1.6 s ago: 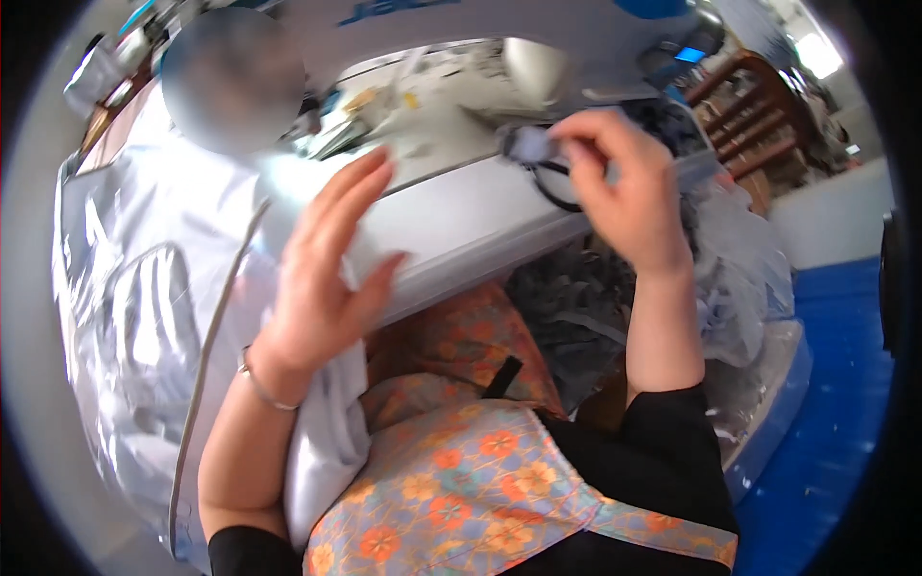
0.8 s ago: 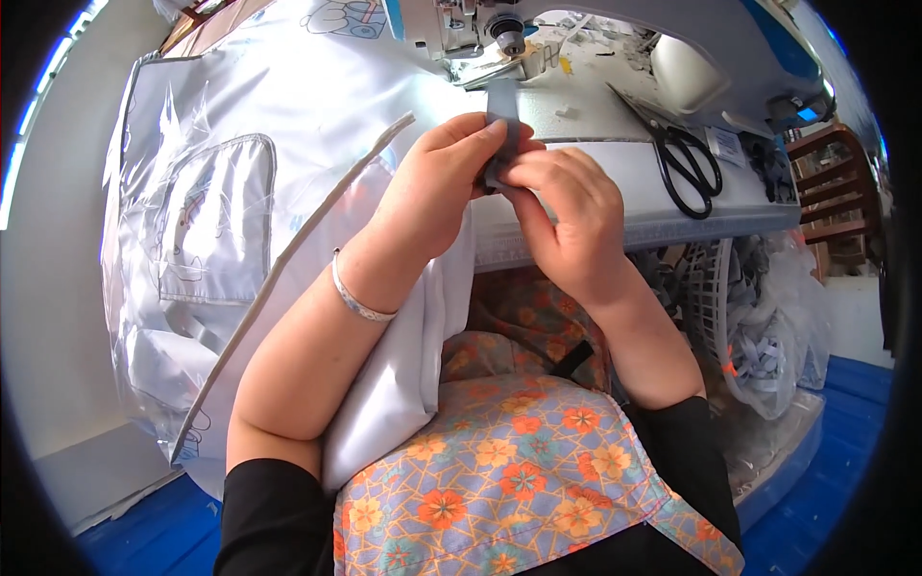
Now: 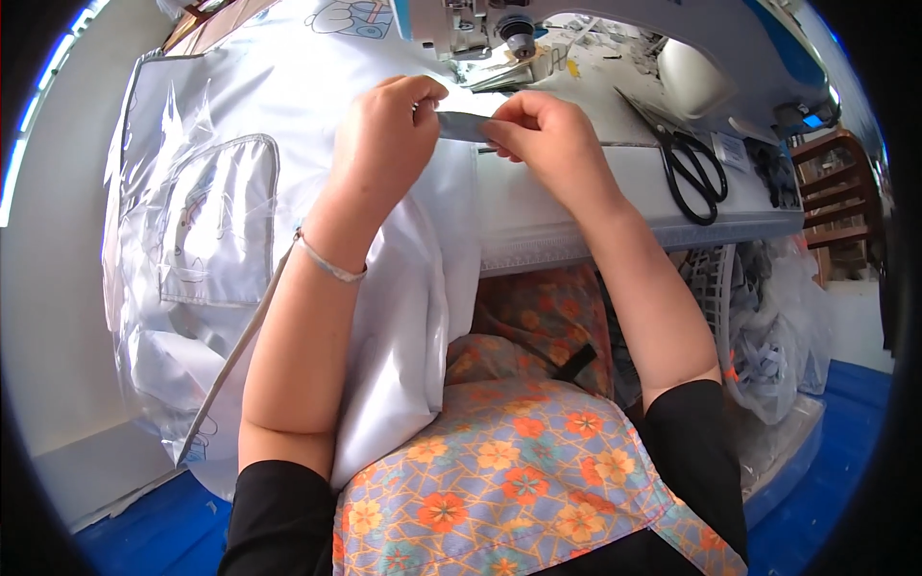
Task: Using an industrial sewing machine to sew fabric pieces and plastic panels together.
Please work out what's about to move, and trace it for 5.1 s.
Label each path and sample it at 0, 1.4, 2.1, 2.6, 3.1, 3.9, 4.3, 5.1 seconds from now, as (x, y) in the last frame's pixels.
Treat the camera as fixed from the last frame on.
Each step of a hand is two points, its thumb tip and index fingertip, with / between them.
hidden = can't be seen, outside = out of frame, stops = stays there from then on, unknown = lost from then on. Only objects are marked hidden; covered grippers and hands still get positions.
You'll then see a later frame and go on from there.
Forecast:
short gray strap with black buckle: (460, 127) hidden (428, 81) (428, 81) (428, 81) hidden hidden hidden
large white printed fabric cover: (252, 216) (260, 223) (303, 279) (194, 329) (260, 267) (199, 199) (194, 191) (244, 216)
left hand: (430, 105)/(446, 96) (435, 117)/(452, 102) (246, 469)/(208, 456) (208, 479)/(198, 485) (34, 321)/(24, 322) unknown
right hand: (490, 121)/(494, 121) (527, 91)/(527, 84) (460, 281)/(448, 241) (399, 267)/(383, 252) (478, 329)/(460, 318) (458, 201)/(429, 181) (371, 187)/(336, 157) (480, 221)/(445, 215)

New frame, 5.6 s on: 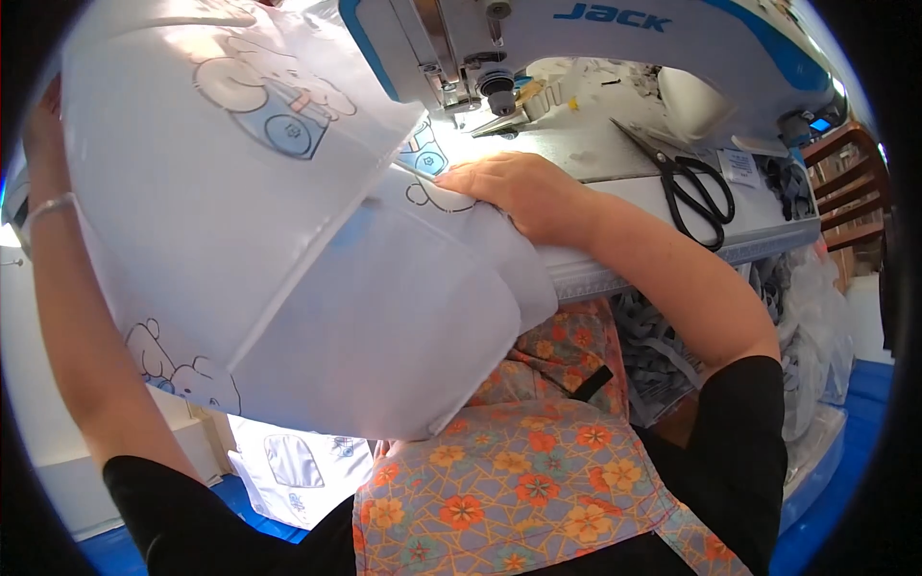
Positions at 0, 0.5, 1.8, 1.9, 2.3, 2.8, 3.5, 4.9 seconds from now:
large white printed fabric cover: (288, 230) (268, 251) (296, 222) (300, 218) (306, 215) (283, 207) (270, 211) (278, 259)
right hand: (478, 212)/(445, 191) (483, 217)/(454, 187) (516, 184)/(486, 163) (516, 183)/(485, 160) (510, 176)/(483, 153) (513, 189)/(484, 172) (494, 177)/(462, 156) (496, 360)/(470, 346)

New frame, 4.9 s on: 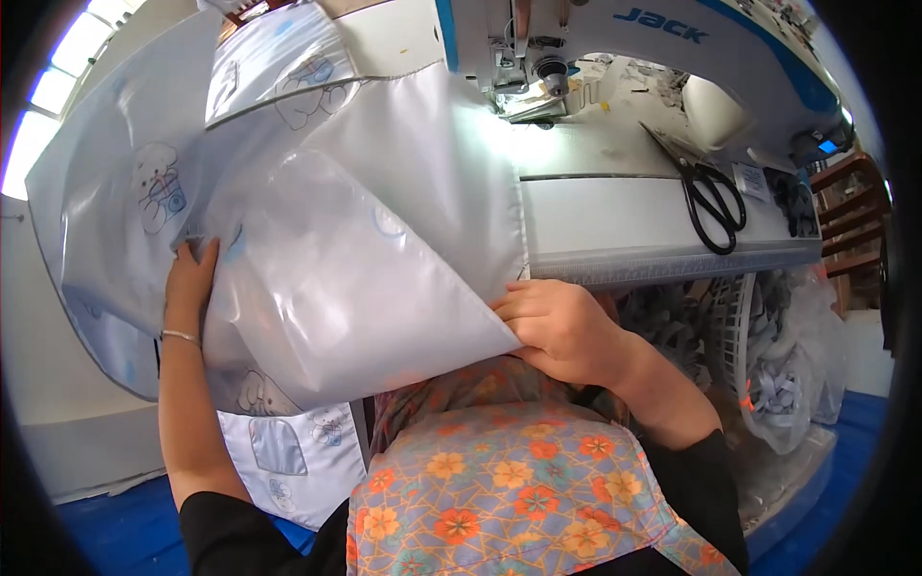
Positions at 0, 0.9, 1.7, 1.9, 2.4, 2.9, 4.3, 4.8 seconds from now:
large white printed fabric cover: (288, 238) (281, 221) (413, 256) (454, 272) (454, 272) (454, 272) (238, 146) (236, 136)
rounded panel with gray trim: hidden hidden (626, 439) (657, 418) (472, 249) (345, 306) (353, 297) (349, 297)
left hand: (214, 242)/(191, 247) (498, 196)/(477, 183) (430, 347)/(428, 323) (458, 330)/(476, 293) (190, 365)/(187, 296) (457, 161)/(439, 112) (507, 179)/(507, 144) (510, 173)/(504, 148)
right hand: (514, 349)/(489, 333) (522, 332)/(507, 289) (652, 407)/(654, 414) (661, 399)/(665, 415) (591, 299)/(612, 245) (472, 338)/(447, 301) (548, 303)/(518, 281) (555, 286)/(520, 269)

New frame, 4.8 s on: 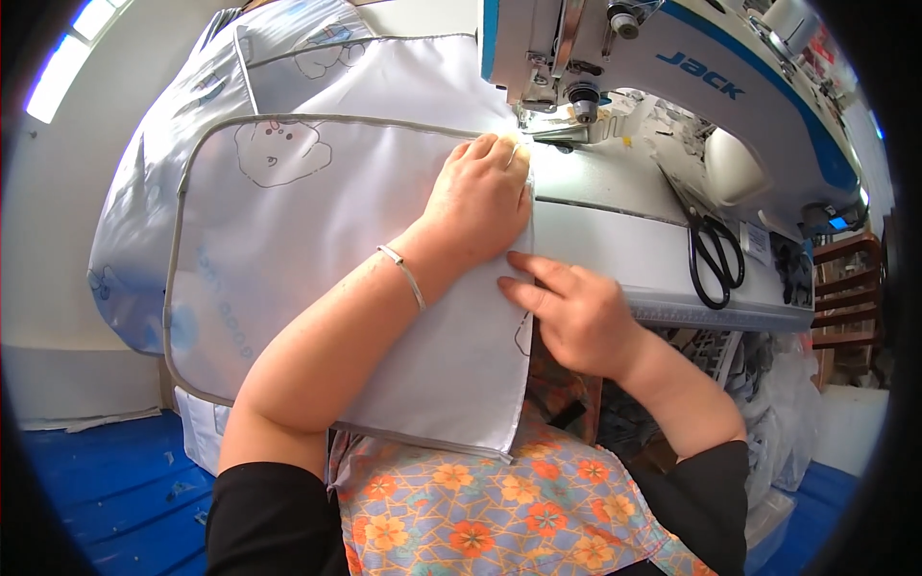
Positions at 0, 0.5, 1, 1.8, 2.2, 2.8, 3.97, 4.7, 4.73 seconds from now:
large white printed fabric cover: (267, 86) (298, 78) (317, 65) (400, 72) (374, 60) (374, 60) (302, 57) (315, 42) (315, 42)
rounded panel with gray trim: (339, 274) (345, 268) (352, 256) (394, 254) (384, 257) (386, 265) (352, 249) (391, 223) (391, 223)
long gray webbing strap: hidden hidden hidden hidden hidden (781, 357) (431, 136) (482, 139) (482, 139)
left hand: (522, 186)/(522, 160) (522, 191)/(518, 174) (519, 182)/(517, 172) (491, 157)/(508, 134) (480, 148)/(496, 124) (493, 160)/(510, 134) (510, 177)/(509, 165) (458, 300)/(475, 258) (426, 344)/(440, 318)
right hand: (543, 305)/(513, 281) (544, 169)/(527, 147) (541, 162)/(522, 142) (782, 351)/(782, 346) (729, 376)/(730, 380) (779, 364)/(780, 359) (536, 159)/(529, 143) (563, 259)/(557, 229) (563, 274)/(554, 240)

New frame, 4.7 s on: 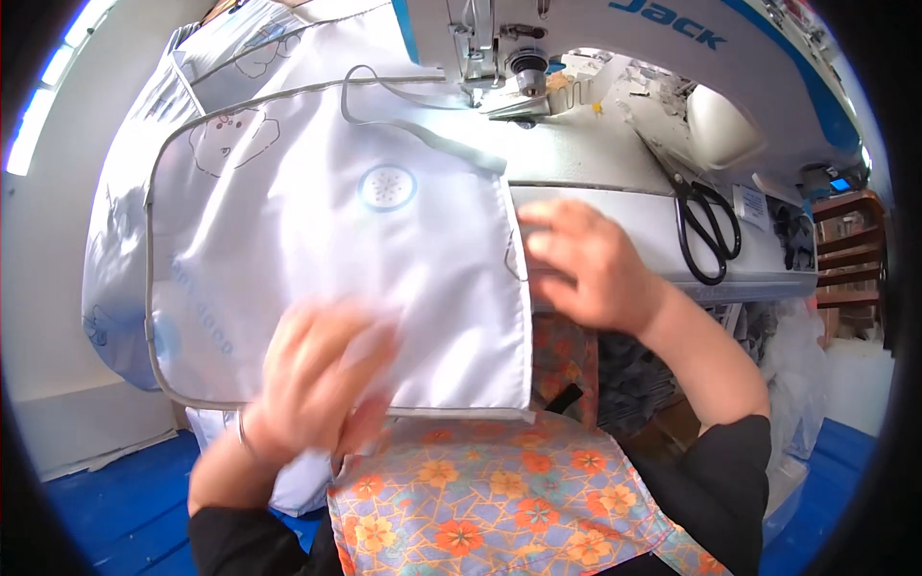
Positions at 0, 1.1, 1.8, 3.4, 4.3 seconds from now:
large white printed fabric cover: (216, 72) (216, 52) (159, 401) (194, 371) (186, 337)
rounded panel with gray trim: (334, 245) (270, 262) (236, 265) (265, 191) (256, 159)
long gray webbing strap: (415, 131) (415, 131) (415, 131) (477, 175) (406, 118)
left hand: (390, 362)/(400, 335) (277, 444)/(290, 421) (425, 153)/(435, 127) (452, 185)/(471, 147) (434, 204)/(464, 171)
right hand: (533, 264)/(519, 228) (414, 413)/(389, 390) (423, 403)/(388, 379) (490, 317)/(462, 308) (493, 289)/(465, 267)

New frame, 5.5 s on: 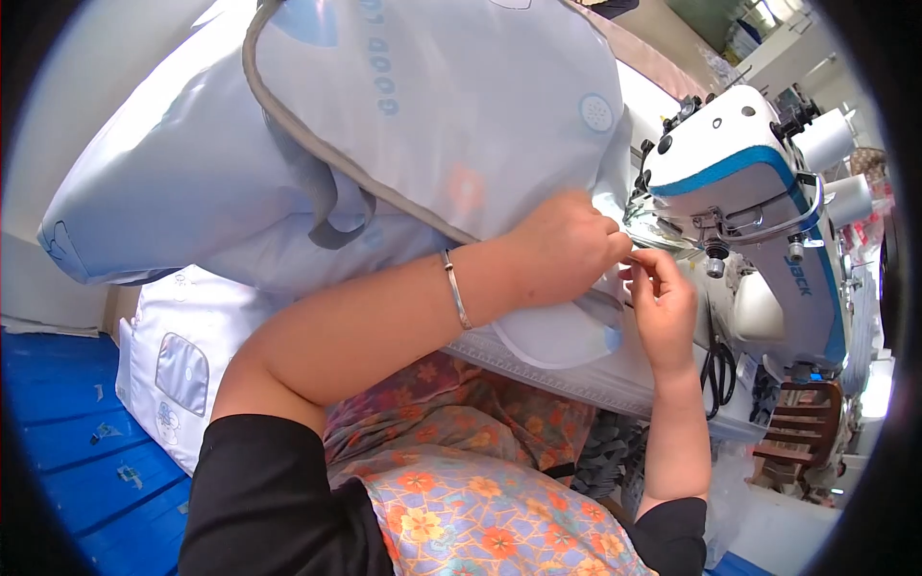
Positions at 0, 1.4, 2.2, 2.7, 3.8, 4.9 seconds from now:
large white printed fabric cover: (202, 194) (326, 260) (370, 270) (349, 236) (348, 236) (346, 225)
rounded panel with gray trim: (439, 108) (491, 119) (514, 129) (497, 100) (486, 112) (483, 106)
long gray webbing strap: (619, 166) (613, 218) (612, 228) (614, 273) (601, 264) (611, 203)
left hand: (602, 258)/(608, 252) (586, 285)/(609, 262) (583, 284)/(607, 272) (593, 261)/(604, 252) (589, 227)/(591, 223) (596, 270)/(604, 260)
right hand: (624, 276)/(626, 253) (627, 313)/(623, 293) (592, 352)/(594, 326) (590, 327)/(592, 305) (608, 327)/(604, 297) (632, 277)/(618, 247)

